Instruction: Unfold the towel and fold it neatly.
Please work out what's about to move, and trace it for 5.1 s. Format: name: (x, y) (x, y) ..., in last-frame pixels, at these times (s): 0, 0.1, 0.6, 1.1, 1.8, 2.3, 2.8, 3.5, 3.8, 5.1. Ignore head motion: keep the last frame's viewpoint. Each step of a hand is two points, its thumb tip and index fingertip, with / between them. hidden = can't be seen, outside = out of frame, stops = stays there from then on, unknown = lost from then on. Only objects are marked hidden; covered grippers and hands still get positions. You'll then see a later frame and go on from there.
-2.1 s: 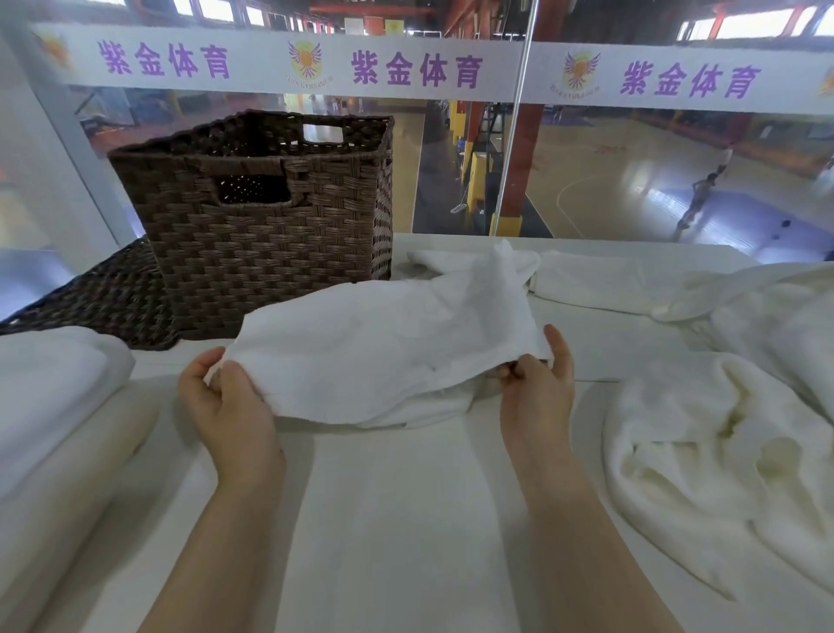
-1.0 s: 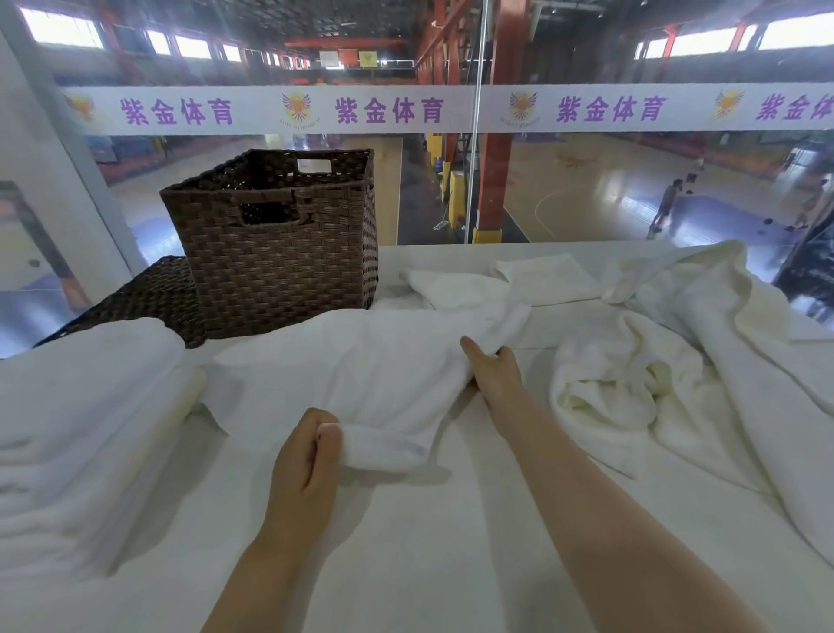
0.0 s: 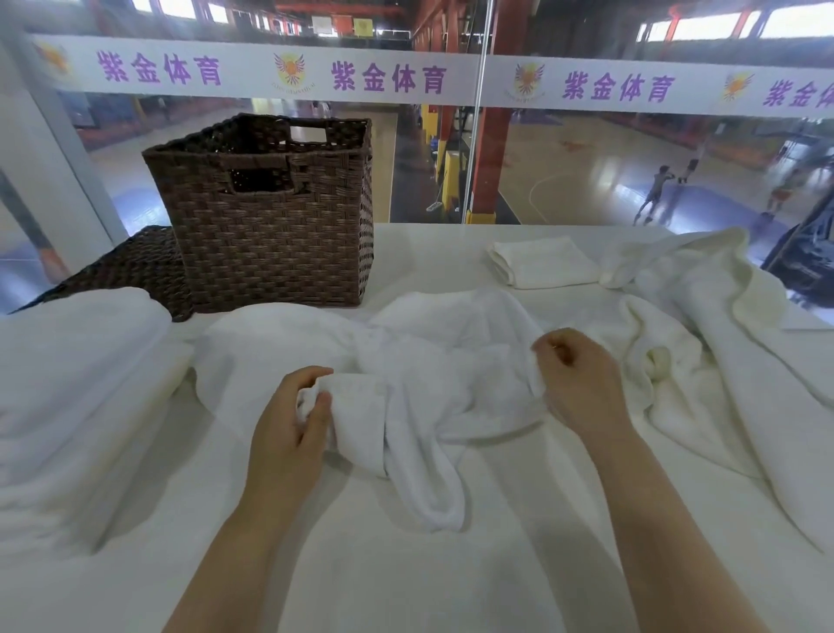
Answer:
white towel: (391, 372) (390, 371) (379, 375) (383, 378) (366, 378) (382, 381) (382, 385) (391, 392) (381, 370) (349, 258)
left hand: (328, 390)/(335, 371) (333, 396)/(345, 374) (351, 430)/(374, 406) (369, 440)/(377, 437) (337, 397)/(353, 393) (361, 407)/(369, 402) (362, 409)/(366, 402) (343, 277)/(339, 278) (316, 210)/(313, 213) outside
right hand: (543, 348)/(535, 354) (556, 351)/(563, 356) (474, 401)/(453, 400) (518, 330)/(537, 334) (394, 348)/(393, 309) (379, 416)/(369, 418) (383, 422)/(369, 413) (455, 503)/(426, 457) (364, 553)/(370, 469) (667, 140)/(671, 136)

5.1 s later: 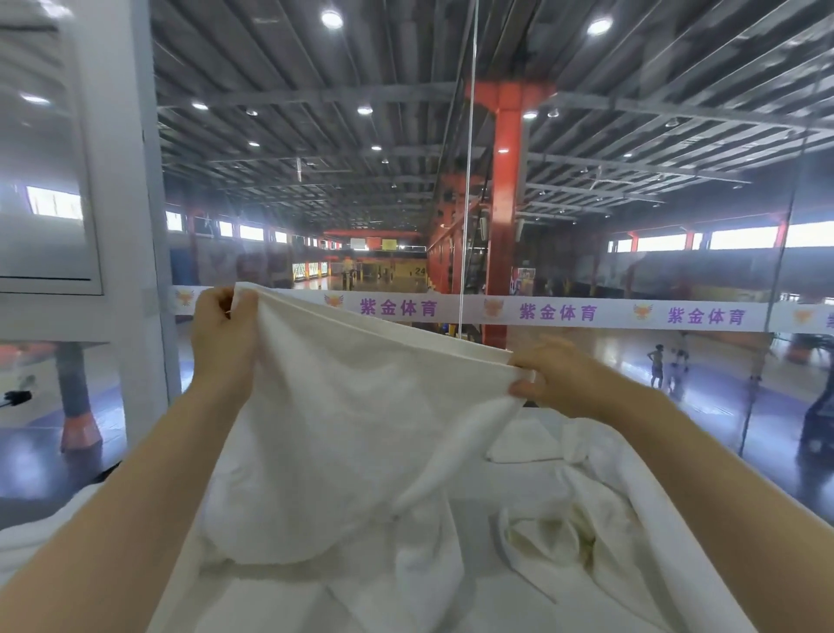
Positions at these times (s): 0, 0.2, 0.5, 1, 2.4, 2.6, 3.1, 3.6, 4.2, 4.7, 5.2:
white towel: (358, 437) (373, 430) (396, 401) (392, 448) (384, 348) (391, 417) outside (382, 588) (393, 570) (388, 574) (395, 570)
left hand: (242, 293)/(250, 297) (242, 261)/(251, 276) (244, 210)/(248, 243) (268, 295)/(272, 315) (250, 261)/(246, 262) (266, 347)/(254, 356) outside (254, 501)/(260, 507) (291, 489)/(293, 492) (299, 487)/(300, 492) (305, 498)/(300, 488)
right hand: (506, 384)/(507, 382) (521, 310)/(528, 308) (541, 230)/(559, 227) (525, 339)/(547, 344) (510, 269)/(508, 253) (531, 371)/(511, 353) outside (512, 506)/(502, 508) (485, 490)/(479, 487) (490, 506)/(481, 496) (486, 498)/(492, 498)

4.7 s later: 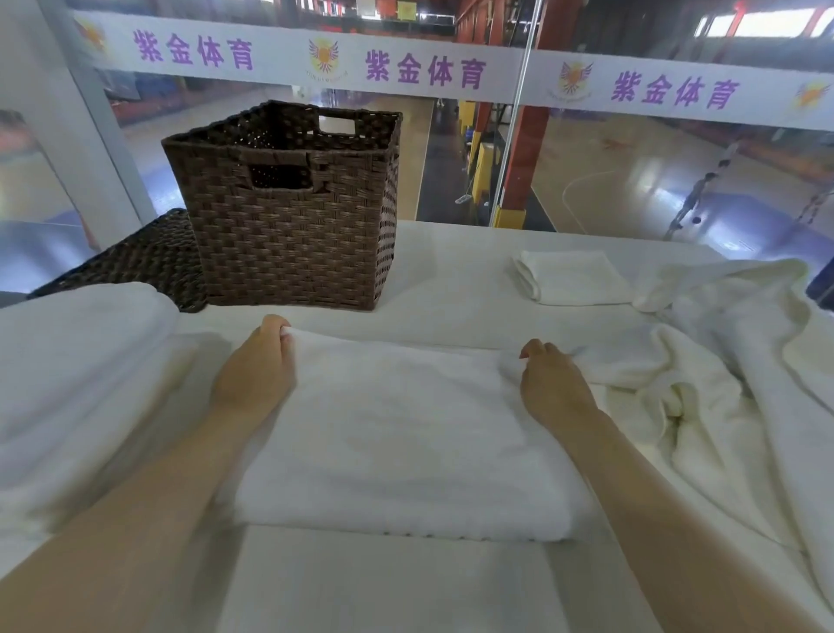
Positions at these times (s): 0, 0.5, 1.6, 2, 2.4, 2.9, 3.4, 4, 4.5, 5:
white towel: (404, 437) (413, 430) (408, 430) (405, 432) (407, 434) (378, 419) (320, 431) (335, 445) (347, 440) (350, 455)
left hand: (283, 332)/(286, 337) (294, 344)/(287, 330) (576, 536)/(582, 457) (575, 555)/(585, 537) (567, 470)/(584, 456) (298, 449)/(292, 455) (214, 446)/(218, 448) (289, 401)/(315, 375) (327, 453)/(320, 398) (328, 474)/(313, 419)
right hand: (541, 369)/(528, 353) (535, 357)/(543, 356) (525, 346)/(540, 368) (530, 349)/(546, 362) (553, 347)/(559, 344) (380, 255)/(389, 264) (313, 291)/(318, 296) (332, 394)/(350, 360) (358, 373)/(372, 333) (383, 378)/(409, 342)

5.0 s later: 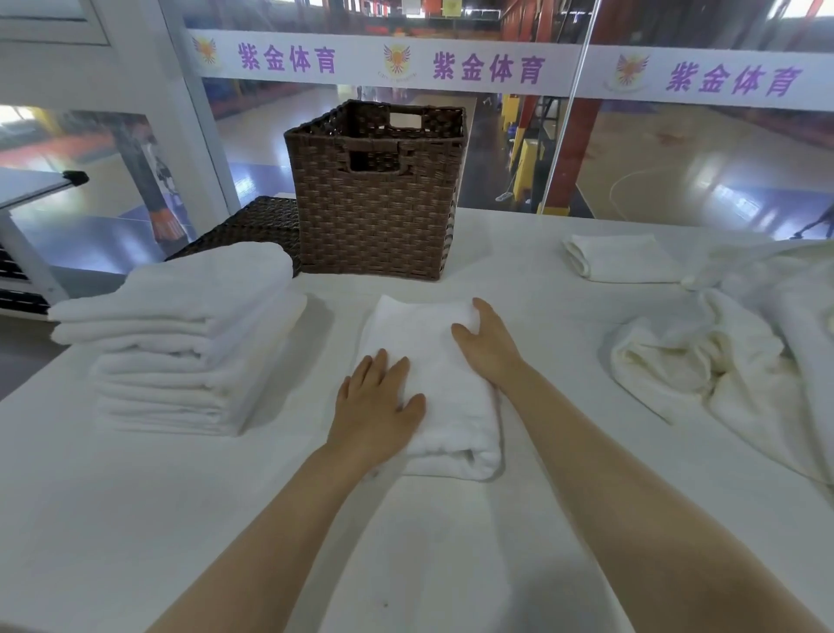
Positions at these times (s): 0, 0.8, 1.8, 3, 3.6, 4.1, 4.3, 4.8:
white towel: (430, 385) (436, 423) (447, 445) (91, 206) (146, 274) (138, 274) (127, 273) (65, 286)
left hand: (418, 392)/(402, 353) (396, 436)/(357, 389) (421, 470)/(388, 384) (125, 221)/(129, 160) (153, 245)/(154, 267) (160, 252)/(167, 245) (145, 242)/(150, 274) (265, 231)/(271, 205)
right hand: (457, 326)/(477, 300) (463, 417)/(499, 371) (481, 434)/(506, 379) (220, 179)/(229, 169) (217, 255)/(239, 227) (205, 240)/(217, 256) (197, 226)/(221, 209) (366, 295)/(354, 278)

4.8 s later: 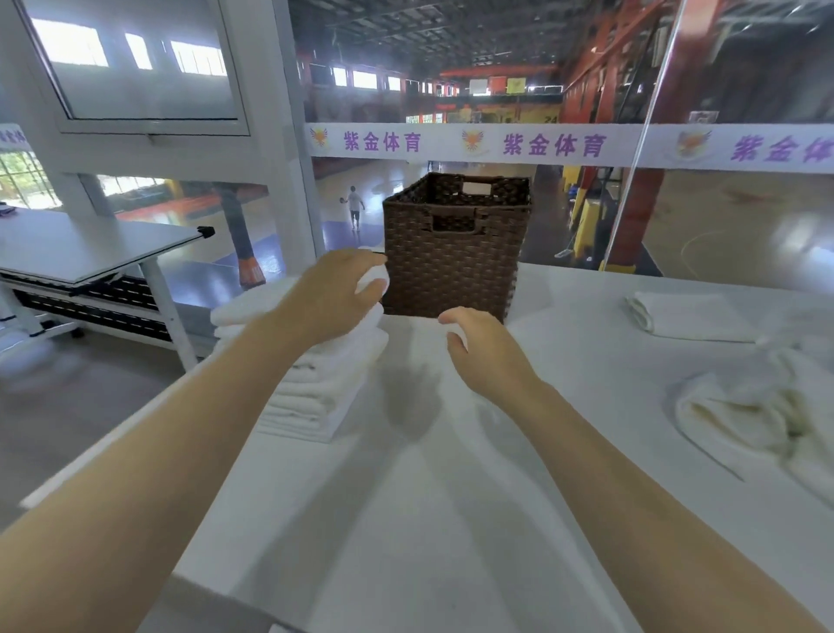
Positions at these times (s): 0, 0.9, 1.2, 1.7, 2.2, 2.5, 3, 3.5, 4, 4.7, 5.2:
white towel: (280, 303) hidden hidden hidden hidden (355, 296) stops
white towel with label: (808, 333) (808, 333) outside outside (821, 450) (745, 438) (680, 435) (624, 417) (628, 412) (671, 419) (678, 433)
left hand: (381, 276)/(384, 257) (728, 498)/(734, 475) (773, 528)/(784, 512) (818, 564)/(812, 539) (599, 435)/(597, 444) (636, 444)/(619, 459) (560, 430)/(554, 425) (513, 418)/(513, 414) (515, 415)/(517, 412) (543, 420)/(560, 410) (592, 474)/(592, 482)
right hand: (451, 329)/(440, 316) outside outside outside/(799, 564) outside (727, 534)/(705, 500) (732, 501)/(718, 494) (767, 380)/(767, 380) (773, 383)/(771, 371) (758, 363)/(738, 369) (726, 512)/(718, 537)

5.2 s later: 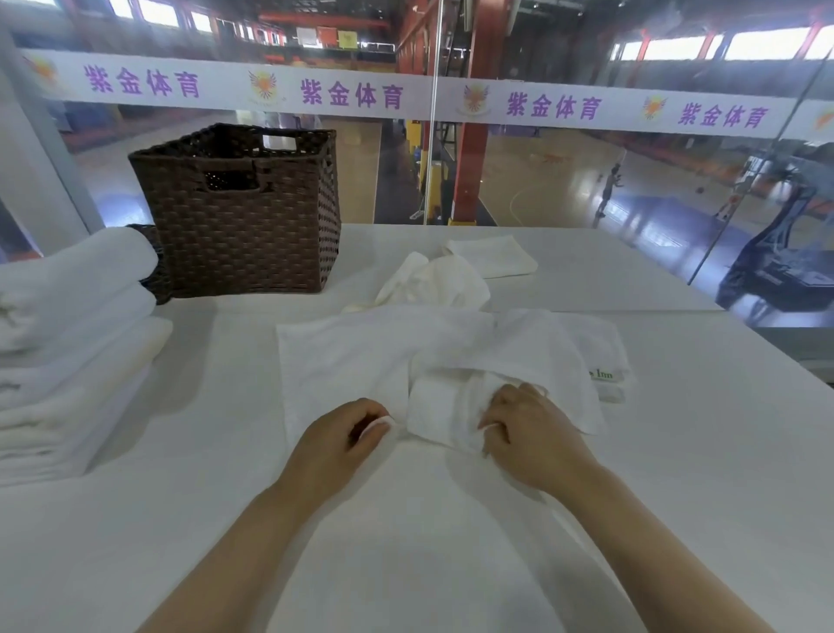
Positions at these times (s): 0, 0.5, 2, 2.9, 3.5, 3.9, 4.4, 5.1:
white towel with label: (437, 365) (426, 370) (430, 373) (424, 264) (384, 229) (329, 247) (318, 225) (331, 239)
left hand: (386, 421)/(387, 428) (390, 436)/(395, 437) (401, 441)/(402, 437) (438, 124)/(431, 134) outside outside outside outside
right hand: (492, 422)/(492, 443) (431, 448)/(432, 439) (410, 438)/(405, 438) (473, 364)/(461, 354) (468, 307)/(476, 254) (471, 246)/(478, 265) (521, 114)/(536, 145) (569, 9)/(578, 3)

